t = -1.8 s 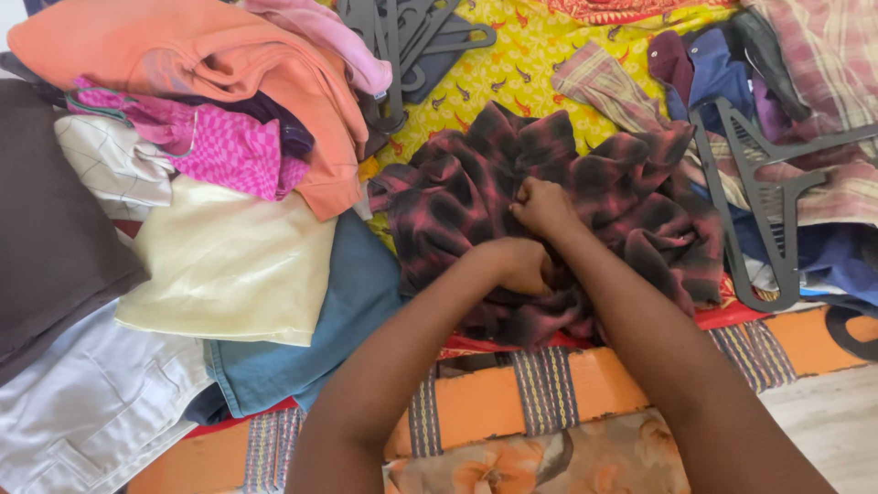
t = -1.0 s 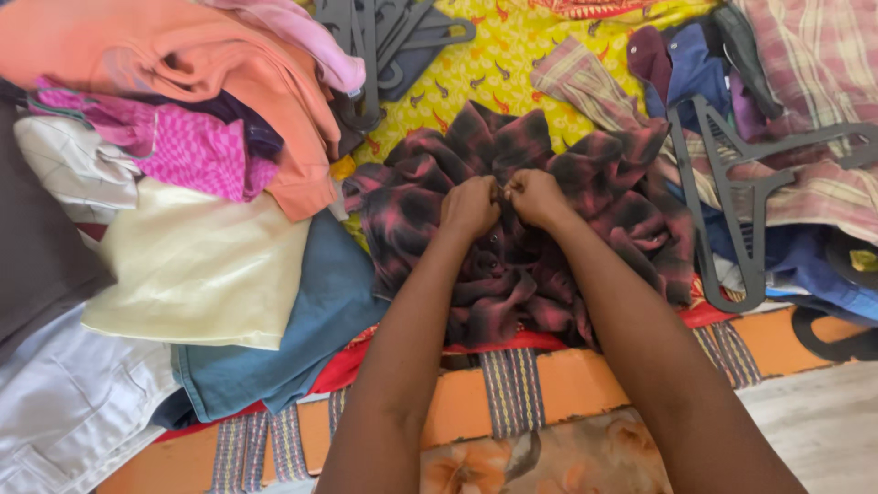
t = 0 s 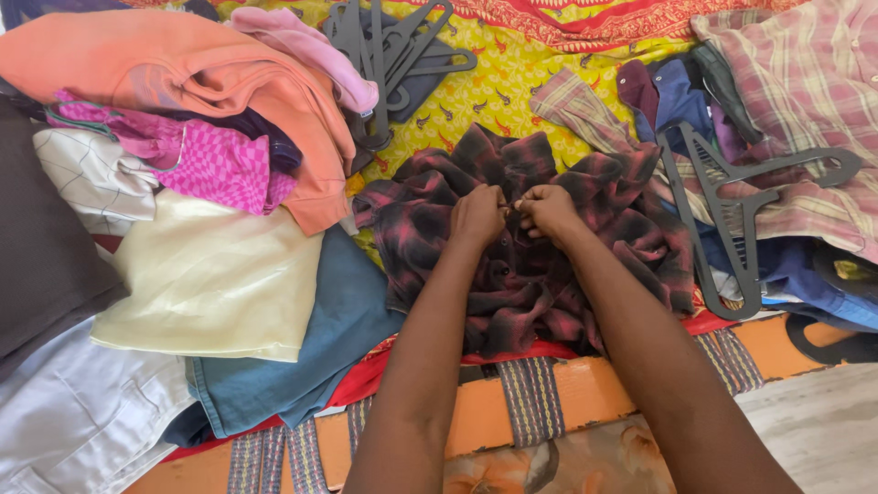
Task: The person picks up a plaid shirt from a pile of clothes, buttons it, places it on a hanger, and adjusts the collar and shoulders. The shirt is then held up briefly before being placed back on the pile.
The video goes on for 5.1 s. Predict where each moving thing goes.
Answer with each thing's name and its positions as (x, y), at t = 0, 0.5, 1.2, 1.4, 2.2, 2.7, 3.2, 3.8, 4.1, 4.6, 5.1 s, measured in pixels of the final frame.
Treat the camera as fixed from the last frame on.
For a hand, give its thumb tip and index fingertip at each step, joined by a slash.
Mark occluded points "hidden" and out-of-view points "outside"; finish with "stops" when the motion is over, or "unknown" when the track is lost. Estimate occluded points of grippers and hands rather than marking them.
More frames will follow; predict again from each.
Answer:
red and black plaid shirt: (524, 247) (527, 248) (524, 250) (523, 249) (543, 192) (547, 200) (572, 196) (562, 202) (562, 202) (561, 207) (584, 296)
left hand: (507, 211)/(500, 204) (497, 217)/(475, 213) (444, 169)/(422, 137) (432, 203)/(419, 194) (488, 207)/(448, 164) (470, 319)/(478, 260) (452, 234)/(443, 204) (475, 338)/(473, 327) (513, 426)/(495, 398) (474, 282)/(496, 254) (506, 201)/(490, 188)
right hand: (516, 202)/(519, 206) (572, 169)/(568, 172) (603, 161)/(589, 164) (608, 190)/(621, 165) (603, 182)/(628, 164) (626, 236)/(647, 196) (702, 198)/(701, 168) (568, 333)/(559, 297) (633, 383)/(618, 364) (640, 261)/(630, 240) (590, 204)/(597, 182)

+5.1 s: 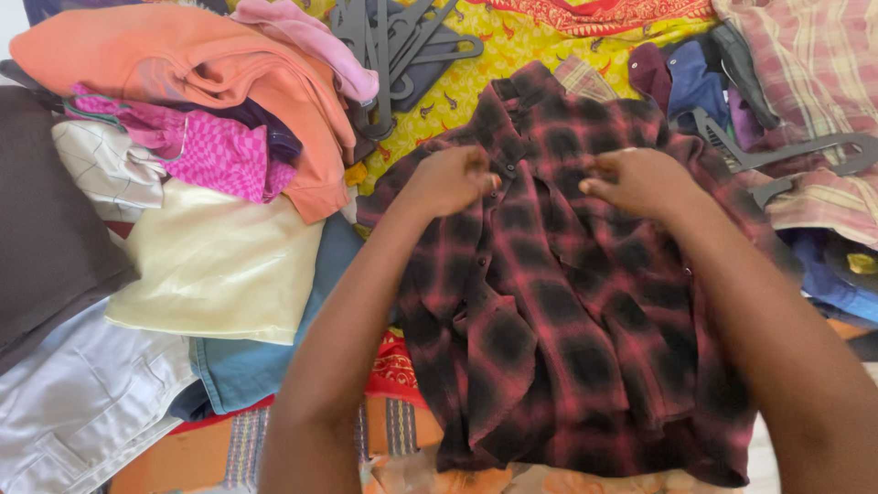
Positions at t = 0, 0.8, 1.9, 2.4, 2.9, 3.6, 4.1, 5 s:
red and black plaid shirt: (576, 281) (549, 264) (575, 240) (551, 254) (566, 261) (570, 256) (556, 248) (559, 256)
gray plastic hanger: (748, 182) (748, 182) (759, 177) (726, 186) (778, 7) (545, 136) (537, 123) (535, 120)
left hand: (498, 187)/(484, 175) (436, 146)/(414, 130) (623, 306)/(629, 281) (637, 336)/(643, 304) (627, 327)/(637, 293) (420, 144)/(412, 134) (494, 123)/(493, 113) (497, 123)/(481, 88)
right hand: (585, 190)/(594, 169) (576, 136)/(604, 103) (749, 179)/(793, 149) (669, 230)/(707, 187) (757, 55)/outside (578, 195)/(614, 158) (571, 170)/(600, 108) (580, 161)/(603, 101)

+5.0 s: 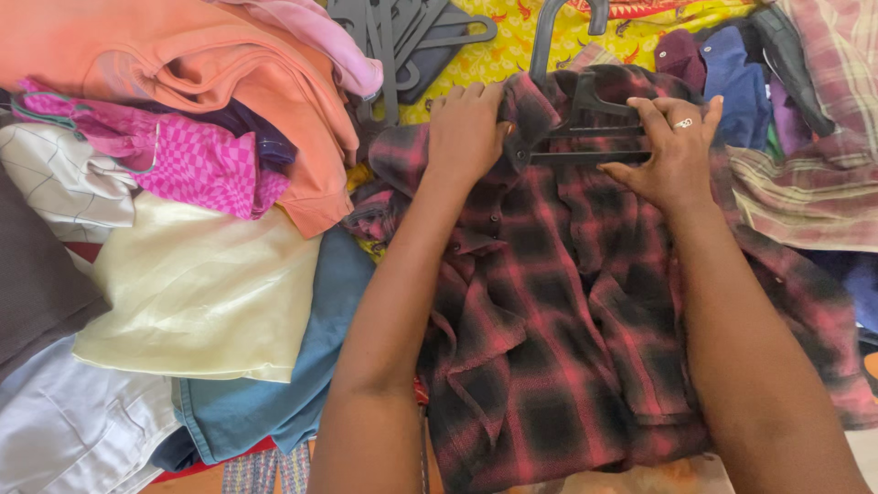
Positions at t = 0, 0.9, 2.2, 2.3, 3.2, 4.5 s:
red and black plaid shirt: (583, 281) (591, 299) (582, 289) (583, 289) (582, 291) (576, 292)
gray plastic hanger: (565, 133) (591, 140) (540, 139) (539, 135) (565, 148) (583, 146)
left hand: (515, 129)/(498, 90) (503, 163)/(475, 145) (507, 163)/(482, 130) (523, 158)/(491, 117) (495, 115)/(507, 108) (554, 165)/(541, 125)
right hand: (603, 170)/(634, 107) (614, 165)/(610, 156) (601, 198)/(622, 170) (575, 182)/(599, 133) (632, 118)/(636, 113) (655, 111)/(651, 107)

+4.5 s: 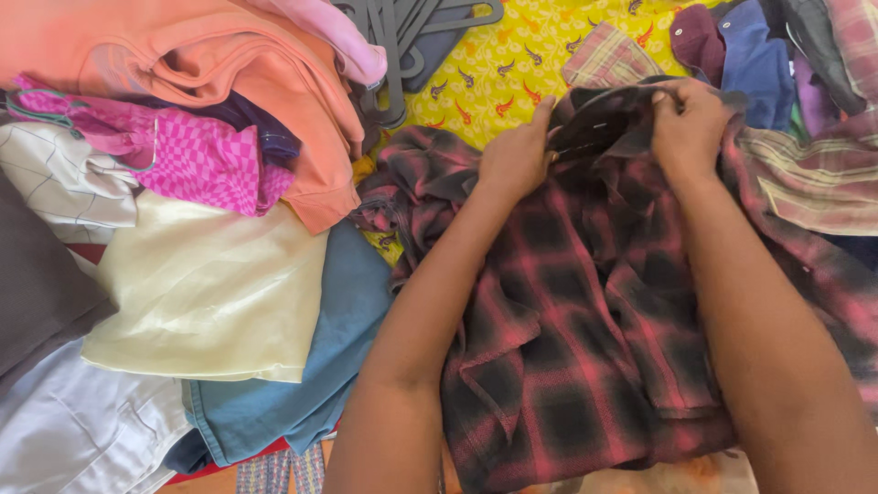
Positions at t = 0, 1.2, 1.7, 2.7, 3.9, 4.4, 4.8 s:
gray plastic hanger: (587, 134) (572, 179) (570, 184) (550, 137) (527, 138) stops
left hand: (557, 155)/(543, 114) (519, 125)/(505, 133) (494, 149)/(487, 152) (535, 117)/(521, 114) (523, 168)/(517, 161) (517, 176)/(515, 173) (510, 147)/(515, 140)
right hand: (662, 96)/(657, 92) (650, 134)/(637, 142) (659, 126)/(644, 134) (629, 142)/(630, 155) (583, 152)/(595, 122) (551, 182)/(553, 183) (559, 161)/(560, 166)

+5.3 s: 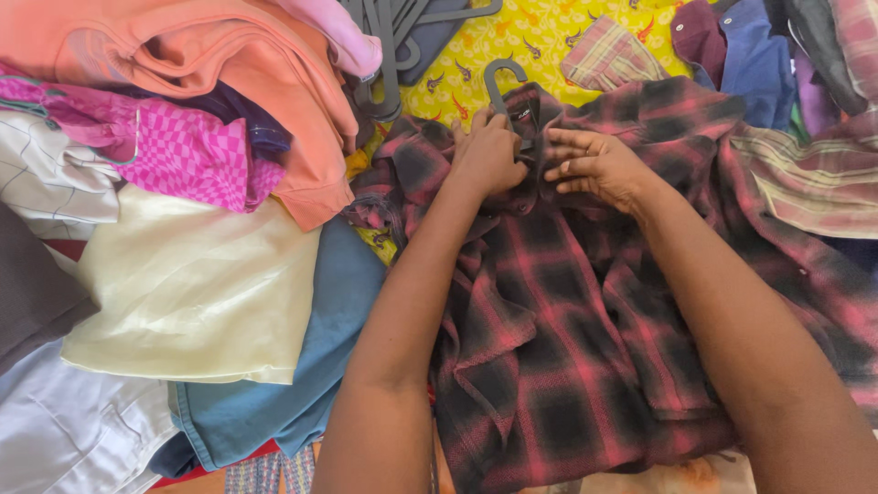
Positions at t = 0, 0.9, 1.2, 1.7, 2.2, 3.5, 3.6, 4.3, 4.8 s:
left hand: (520, 171)/(517, 155) (524, 180)/(516, 157) (533, 169)/(515, 147) (525, 164)/(517, 159) (527, 173)/(517, 164) (527, 154)/(530, 150) (527, 157)/(532, 159) (538, 149)/(529, 150) (550, 157)/(536, 153)
right hand: (566, 170)/(549, 146) (543, 179)/(556, 172) (544, 166)/(542, 167) (547, 164)/(544, 154) (550, 160)/(551, 150) (536, 166)/(537, 157) (538, 165)/(537, 156) (541, 161)/(548, 157) (548, 155)/(558, 151)

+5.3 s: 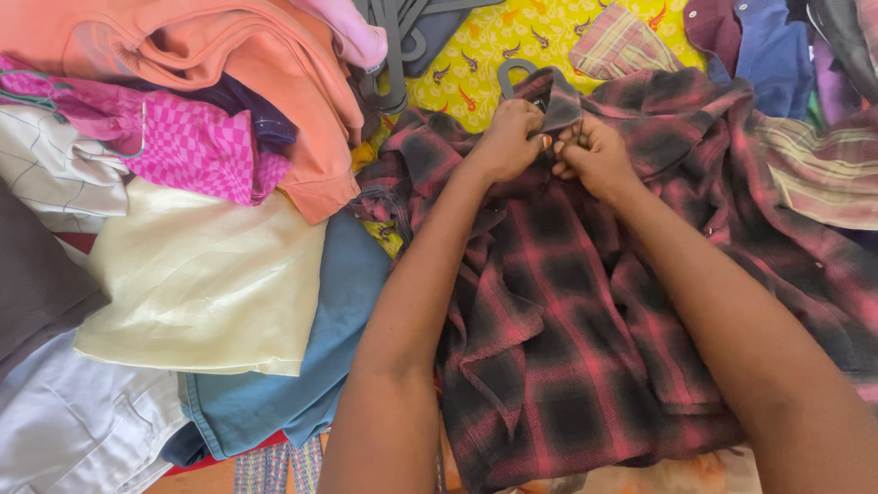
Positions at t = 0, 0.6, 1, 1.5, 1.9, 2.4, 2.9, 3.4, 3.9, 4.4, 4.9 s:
gray plastic hanger: (525, 126) (534, 140) (541, 142) (577, 99) (544, 129) (522, 141) (519, 128) stops
left hand: (548, 142)/(535, 136) (517, 115)/(517, 110) (495, 156)/(491, 126) (510, 128)/(518, 105) (477, 119)/(477, 105) (513, 143)/(526, 117) (526, 163)/(518, 153) (528, 175)/(515, 155) (522, 165)/(518, 154) (537, 141)/(523, 139) (543, 148)/(529, 147)
right hand: (563, 144)/(562, 140) (580, 164)/(580, 161) (599, 173)/(610, 162) (630, 92)/(656, 71) (623, 124)/(620, 100) (577, 161)/(573, 155) (551, 174)/(554, 176) (533, 172)/(545, 160) (534, 170)/(547, 158) (542, 151)/(537, 156) (548, 147)/(544, 157)

